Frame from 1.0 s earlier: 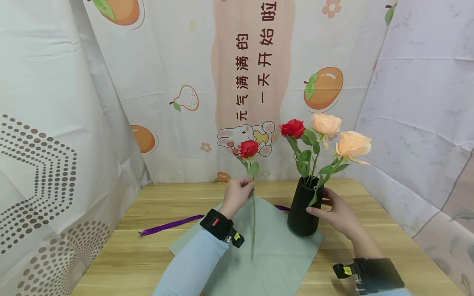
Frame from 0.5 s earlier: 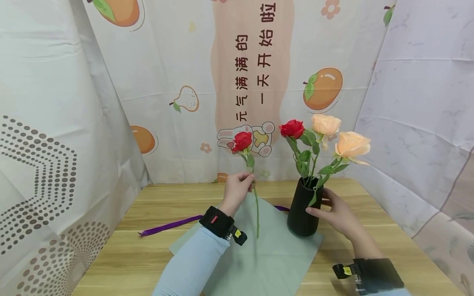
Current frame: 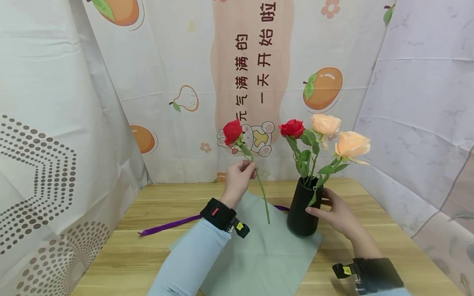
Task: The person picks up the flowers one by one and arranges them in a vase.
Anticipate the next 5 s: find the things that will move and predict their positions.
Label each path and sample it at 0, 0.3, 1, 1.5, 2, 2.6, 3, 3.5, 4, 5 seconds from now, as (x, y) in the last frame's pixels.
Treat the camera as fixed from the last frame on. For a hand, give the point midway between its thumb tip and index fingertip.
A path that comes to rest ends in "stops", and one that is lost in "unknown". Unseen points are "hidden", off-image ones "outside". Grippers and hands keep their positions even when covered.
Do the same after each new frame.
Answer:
red rose with green stem: (250, 157) (252, 151) (256, 144) (261, 137) (261, 132) (261, 132) (263, 136) (268, 141) (277, 147) (286, 156)
left hand: (260, 165) (262, 160) (269, 151) (274, 142) (274, 137) (273, 135) (275, 139) (283, 147) (292, 154) (301, 166)

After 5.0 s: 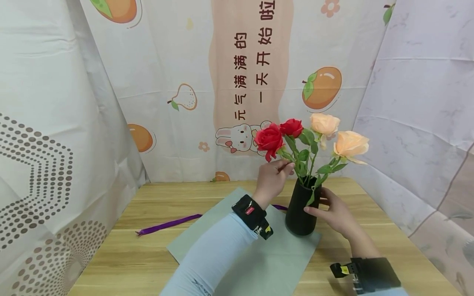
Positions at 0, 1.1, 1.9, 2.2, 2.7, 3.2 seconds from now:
red rose with green stem: (284, 155) (298, 166) (312, 168) (310, 169) (300, 166) hidden
left hand: (299, 166) (306, 179) (307, 185) stops

